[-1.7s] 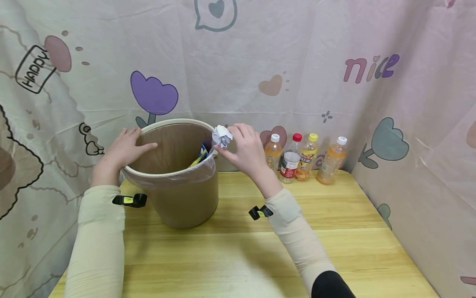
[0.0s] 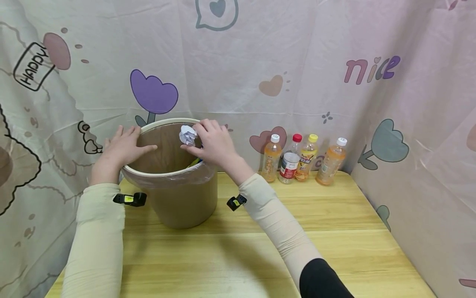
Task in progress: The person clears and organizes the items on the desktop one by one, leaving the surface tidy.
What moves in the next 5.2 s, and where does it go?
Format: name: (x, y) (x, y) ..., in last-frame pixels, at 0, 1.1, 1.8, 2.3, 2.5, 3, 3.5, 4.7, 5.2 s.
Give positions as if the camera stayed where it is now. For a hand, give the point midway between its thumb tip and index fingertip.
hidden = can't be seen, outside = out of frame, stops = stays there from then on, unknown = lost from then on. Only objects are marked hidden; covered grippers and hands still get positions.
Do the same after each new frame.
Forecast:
right hand: (182, 139) (202, 141) (223, 150) (242, 156) (251, 156) (265, 151) (270, 147) (264, 148) (265, 151)

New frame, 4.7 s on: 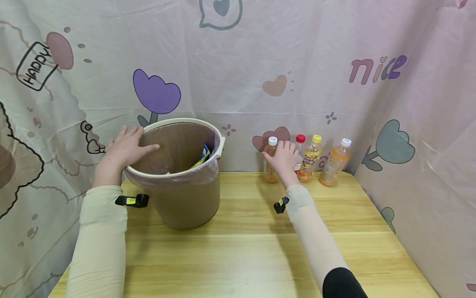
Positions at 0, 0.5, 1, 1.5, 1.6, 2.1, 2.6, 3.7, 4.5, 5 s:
orange-label bottle with white cap: (270, 159) (272, 161) (272, 164) (272, 168) (272, 169) (272, 173) (271, 174) (265, 171) (256, 157) (240, 147)
right hand: (268, 148) (268, 151) (269, 155) (270, 160) (271, 162) (269, 169) (265, 174) (260, 170) (250, 159) (235, 153)

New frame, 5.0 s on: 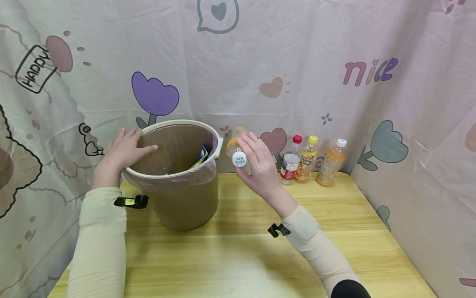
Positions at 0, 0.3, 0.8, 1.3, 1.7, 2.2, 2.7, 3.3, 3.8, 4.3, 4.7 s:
orange-label bottle with white cap: (238, 147) (231, 141) (217, 139) (203, 147) (200, 144) (181, 162) hidden hidden hidden hidden hidden
right hand: (233, 152) (225, 148) (214, 148) (199, 158) (197, 156) (191, 163) (198, 167) (216, 175) (236, 180) (256, 179) (271, 176)

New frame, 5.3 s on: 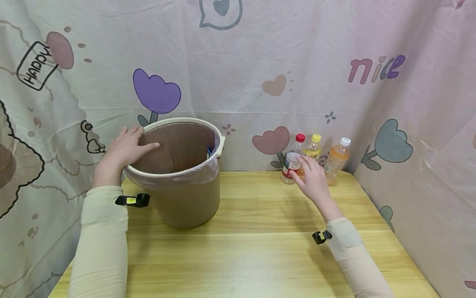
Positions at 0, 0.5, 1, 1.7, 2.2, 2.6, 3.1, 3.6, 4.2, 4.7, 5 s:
clear water bottle with red cap: (293, 159) (293, 159) (293, 159) (293, 159) (291, 158) (289, 159) (286, 161) (283, 164) (279, 165) (276, 166) (274, 166)
right hand: (291, 165) (296, 154) (297, 148) (296, 145) (292, 145) (288, 147) (285, 151) (280, 158) (275, 161) (272, 162) (269, 162)

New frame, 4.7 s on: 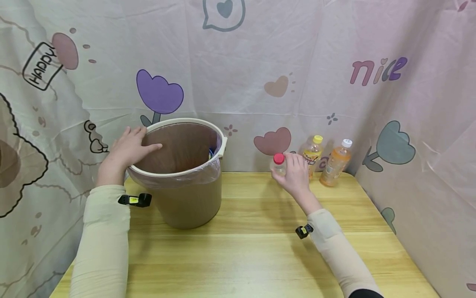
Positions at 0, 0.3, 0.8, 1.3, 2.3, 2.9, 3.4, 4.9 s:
clear water bottle with red cap: (278, 166) (276, 166) (271, 163) (263, 158) (237, 140) (216, 142) (203, 147) (199, 164)
right hand: (274, 162) (271, 163) (266, 161) (259, 157) (234, 149) (212, 152) (199, 157) (222, 185)

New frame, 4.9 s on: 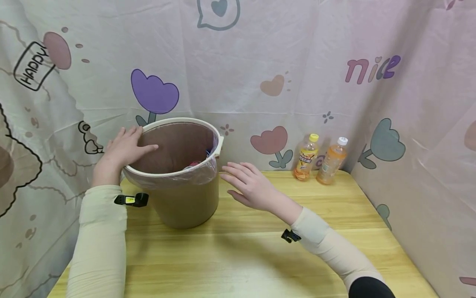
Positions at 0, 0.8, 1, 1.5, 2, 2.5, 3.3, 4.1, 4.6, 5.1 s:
right hand: (219, 184) (259, 186) (269, 184) (292, 179) (307, 172) (311, 161) (310, 143) (307, 144) (306, 147) (304, 150)

